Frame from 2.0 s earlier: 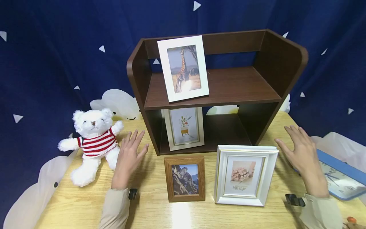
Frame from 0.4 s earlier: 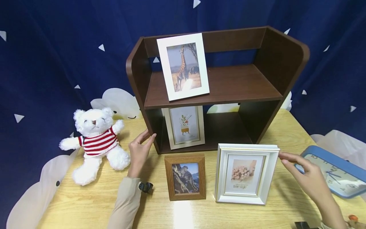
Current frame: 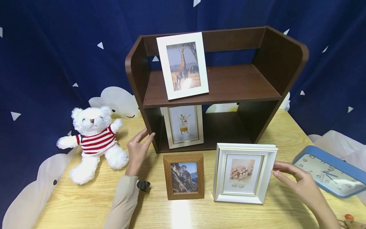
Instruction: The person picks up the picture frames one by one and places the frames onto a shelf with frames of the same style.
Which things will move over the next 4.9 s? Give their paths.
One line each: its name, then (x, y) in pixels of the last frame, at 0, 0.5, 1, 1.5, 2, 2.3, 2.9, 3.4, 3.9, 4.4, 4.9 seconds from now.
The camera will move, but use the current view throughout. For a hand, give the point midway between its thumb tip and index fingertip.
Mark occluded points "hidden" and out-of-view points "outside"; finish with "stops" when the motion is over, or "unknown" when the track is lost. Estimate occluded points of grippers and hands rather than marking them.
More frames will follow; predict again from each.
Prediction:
white picture frame with pink flowers: (243, 174) (243, 174) (243, 174) (243, 174) (243, 174) (243, 174) (243, 171) (242, 166) (242, 160) (241, 154) (240, 146)
right hand: (275, 168) (269, 175) (266, 178) (265, 180) (265, 180) (265, 180) (264, 177) (264, 173) (264, 167) (263, 161) (262, 153)

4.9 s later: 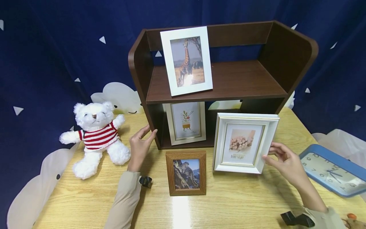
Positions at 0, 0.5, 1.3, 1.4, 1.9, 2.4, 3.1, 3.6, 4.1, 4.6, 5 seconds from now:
white picture frame with pink flowers: (243, 144) (242, 136) (240, 126) (239, 126) (236, 124) (234, 122) (231, 121) stops
right hand: (266, 152) (263, 145) (260, 134) (260, 133) (255, 130) (254, 127) (251, 125) stops

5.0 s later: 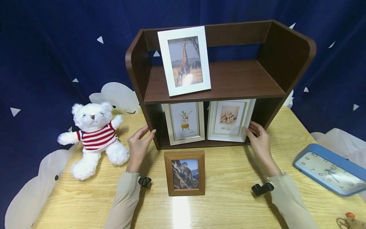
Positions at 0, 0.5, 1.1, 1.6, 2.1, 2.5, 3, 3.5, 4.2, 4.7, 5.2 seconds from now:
right hand: (250, 124) (251, 126) (244, 133) (233, 144) (224, 155) (218, 163) (212, 171) (207, 176) (206, 177) stops

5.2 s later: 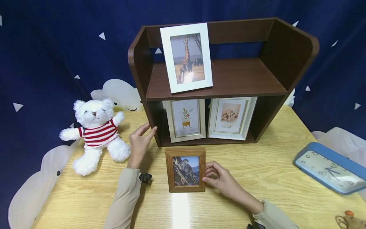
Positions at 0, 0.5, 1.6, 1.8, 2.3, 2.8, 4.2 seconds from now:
brown wooden frame with leopard photo: (186, 170) (186, 171) (186, 172) (186, 172) (188, 171) (192, 166) (218, 132)
right hand: (204, 174) (205, 175) (205, 175) (205, 176) (207, 175) (212, 171) (240, 143)

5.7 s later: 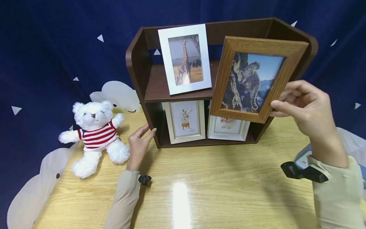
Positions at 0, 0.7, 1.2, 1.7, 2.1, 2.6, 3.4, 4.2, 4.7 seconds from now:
brown wooden frame with leopard photo: (253, 81) (254, 60) (250, 59) (248, 57) (248, 57) stops
right hand: (276, 98) (275, 73) (270, 70) (267, 69) (267, 68) (266, 66) (266, 65) (266, 74) (274, 83)

